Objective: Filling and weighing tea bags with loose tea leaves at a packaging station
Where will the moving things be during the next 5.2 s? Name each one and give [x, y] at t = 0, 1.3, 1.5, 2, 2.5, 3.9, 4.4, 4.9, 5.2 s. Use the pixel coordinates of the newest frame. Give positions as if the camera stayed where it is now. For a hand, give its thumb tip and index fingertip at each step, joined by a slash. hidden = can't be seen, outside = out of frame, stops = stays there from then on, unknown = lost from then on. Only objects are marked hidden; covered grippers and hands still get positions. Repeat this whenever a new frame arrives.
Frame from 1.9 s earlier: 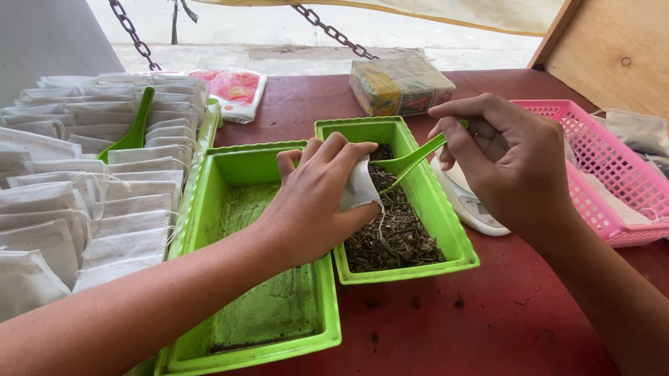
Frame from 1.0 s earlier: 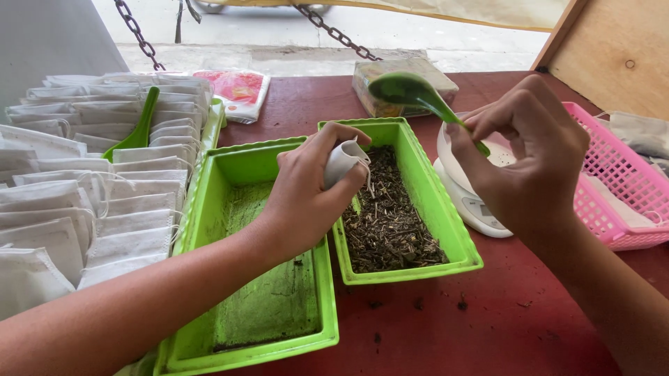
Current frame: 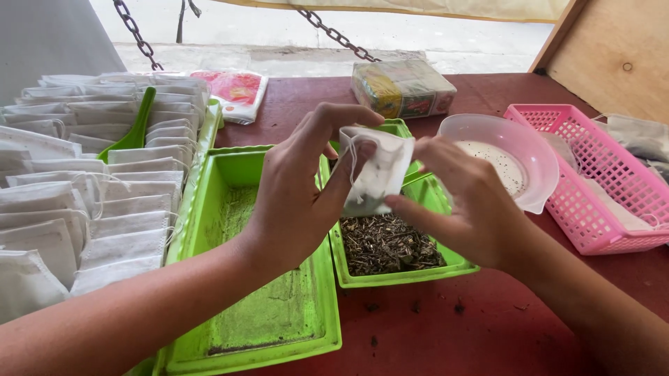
white drawstring tea bag: [373, 172] [401, 165] [402, 162] [398, 163] [406, 167] [402, 136] [402, 150] [398, 143] [388, 137]
left hand: [362, 143]/[377, 125] [387, 206]/[370, 203] [384, 202]/[377, 195] [386, 195]/[384, 184] [391, 192]/[382, 190] [380, 175]/[376, 166] [384, 181]/[377, 169] [380, 177]/[379, 170] [374, 170]/[378, 162]
right hand: [387, 203]/[389, 172] [433, 150]/[428, 153] [427, 155]/[423, 157] [421, 158]/[425, 165] [420, 156]/[444, 166] [408, 166]/[406, 152] [405, 171]/[404, 156] [400, 173]/[392, 153] [402, 172]/[393, 168]

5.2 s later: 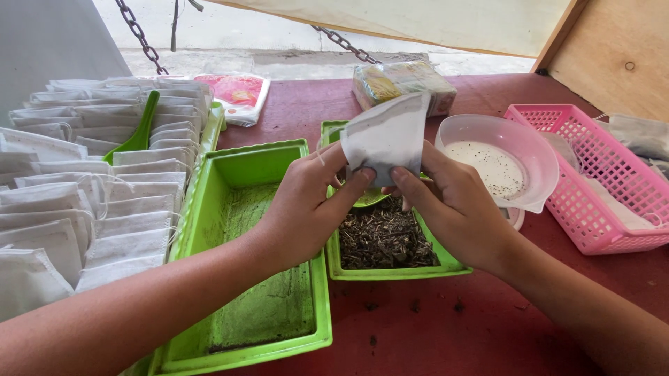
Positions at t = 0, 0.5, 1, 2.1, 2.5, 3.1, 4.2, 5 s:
white drawstring tea bag: [386, 139] [383, 134] [398, 145] [441, 144] [495, 134] [483, 145] stops
left hand: [371, 172]/[376, 164] [378, 184]/[366, 177] [388, 192]/[360, 181] [425, 162]/[433, 147] [472, 130]/[465, 124] [421, 97]/[404, 103] [432, 110]/[415, 132] [431, 112]/[414, 133]
right hand: [399, 173]/[391, 170] [402, 173]/[393, 176] [402, 173]/[391, 166] [460, 143]/[449, 131] [504, 138]/[522, 132] [560, 123]/[563, 106] [550, 121]/[539, 118] [554, 113]/[547, 103]

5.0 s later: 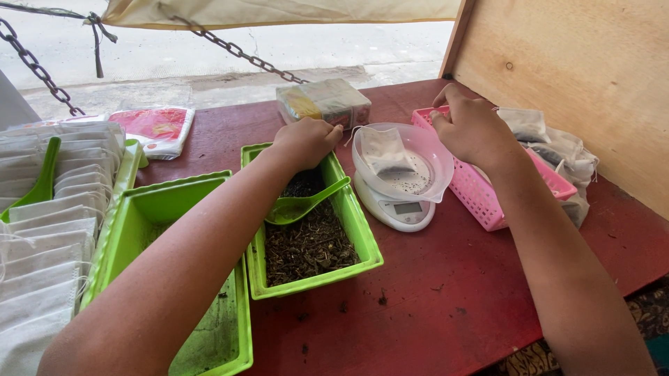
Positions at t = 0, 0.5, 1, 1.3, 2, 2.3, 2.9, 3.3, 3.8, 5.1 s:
left hand: [341, 127]/[333, 147] [339, 127]/[333, 147] [340, 127]/[332, 146] [340, 125]/[331, 145] [339, 126]/[330, 146] [340, 126]/[330, 145] [340, 126]/[332, 144] [341, 126]/[333, 137] [354, 122]/[353, 110] [358, 92]/[346, 83]
right hand: [436, 117]/[433, 109] [435, 115]/[436, 112] [434, 117]/[439, 116] [433, 116]/[437, 116] [428, 123]/[434, 125] [428, 119]/[436, 122] [431, 118]/[437, 125] [430, 122]/[435, 130] [434, 114]/[443, 114] [406, 128]/[411, 131]

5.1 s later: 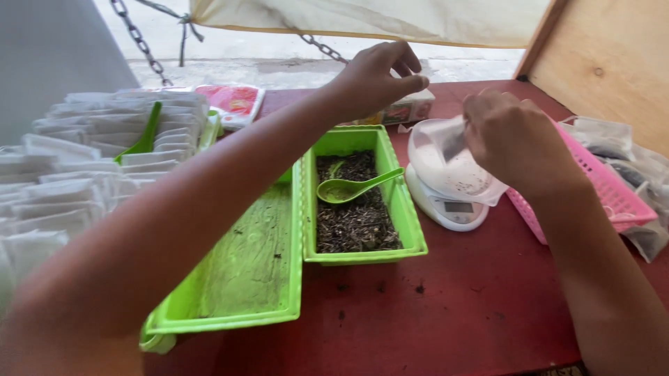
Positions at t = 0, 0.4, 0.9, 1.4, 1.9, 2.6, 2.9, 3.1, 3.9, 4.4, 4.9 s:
white drawstring tea bag: [447, 140] [369, 143] [140, 191] outside outside hidden hidden hidden hidden hidden [3, 282]
white drawstring tea bag: hidden hidden hidden hidden hidden hidden hidden hidden [488, 108] [339, 150] [317, 184]
left hand: [428, 83]/[417, 74] [323, 182]/[327, 150] [133, 195]/[150, 166] outside outside/[17, 287] [249, 164]/[243, 149] [481, 122]/[478, 116] [524, 132]/[516, 133] [483, 84]/[485, 83] [308, 132]/[315, 132] [330, 184]/[313, 154]
right hand: [470, 124]/[475, 128] [403, 140]/[407, 143] [165, 221]/[159, 150] [37, 267]/outside [49, 301]/[13, 276] [527, 92]/[535, 98] [543, 164]/[516, 160] [531, 163]/[514, 163] [472, 149]/[508, 89] [377, 154]/[360, 144] [337, 178]/[367, 164]

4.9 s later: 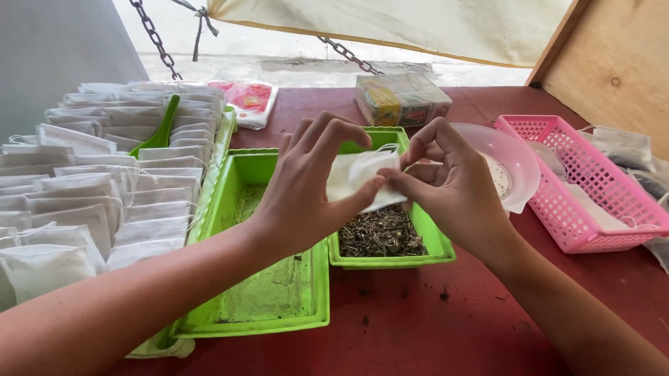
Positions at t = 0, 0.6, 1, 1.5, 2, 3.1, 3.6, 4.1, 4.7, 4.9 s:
green plastic spoon: hidden hidden hidden hidden hidden [373, 152] [381, 153] [378, 195] [385, 207] [387, 207]
white drawstring tea bag: [365, 181] [366, 181] [358, 186] [363, 176] [370, 175] [335, 151] [352, 169] [347, 163] stops
left hand: [381, 180]/[366, 149] [363, 167]/[362, 165] [351, 158]/[357, 160] [390, 219]/[383, 136] [353, 206]/[377, 126] [337, 179]/[331, 130] [354, 205]/[359, 135] [351, 198]/[348, 131] [352, 194]/[349, 142] [354, 194]/[349, 140]
right hand: [382, 176]/[415, 161] [392, 164]/[405, 154] [377, 179]/[380, 175] [383, 186]/[384, 159] [384, 189]/[388, 168] [405, 158]/[411, 160] [404, 170]/[406, 160] [398, 173]/[386, 178] [391, 182]/[393, 190] [393, 181]/[393, 189]

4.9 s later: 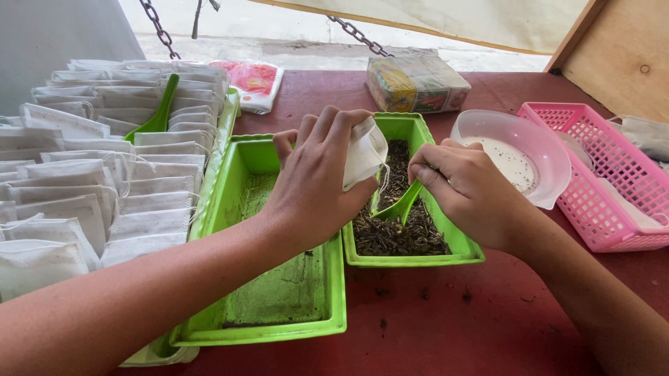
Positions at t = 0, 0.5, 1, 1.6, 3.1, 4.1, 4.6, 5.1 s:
green plastic spoon: [408, 200] [425, 178] [457, 148] [445, 160] [409, 141] [398, 183] hidden hidden
white drawstring tea bag: [364, 154] [363, 156] [372, 167] [379, 179] [369, 159] [356, 136] [393, 161] [408, 153]
left hand: [373, 184]/[369, 125] [372, 184]/[375, 123] [377, 197]/[381, 142] [390, 210]/[392, 151] [392, 177]/[385, 137] [340, 126]/[345, 155] [385, 146]/[418, 120] [397, 189]/[390, 168]
right hand: [416, 171]/[414, 180] [445, 144]/[442, 157] [495, 110]/[486, 129] [474, 119]/[462, 138] [425, 145]/[444, 149] [412, 169]/[417, 164] [395, 187]/[395, 164] [436, 138]/[437, 128]

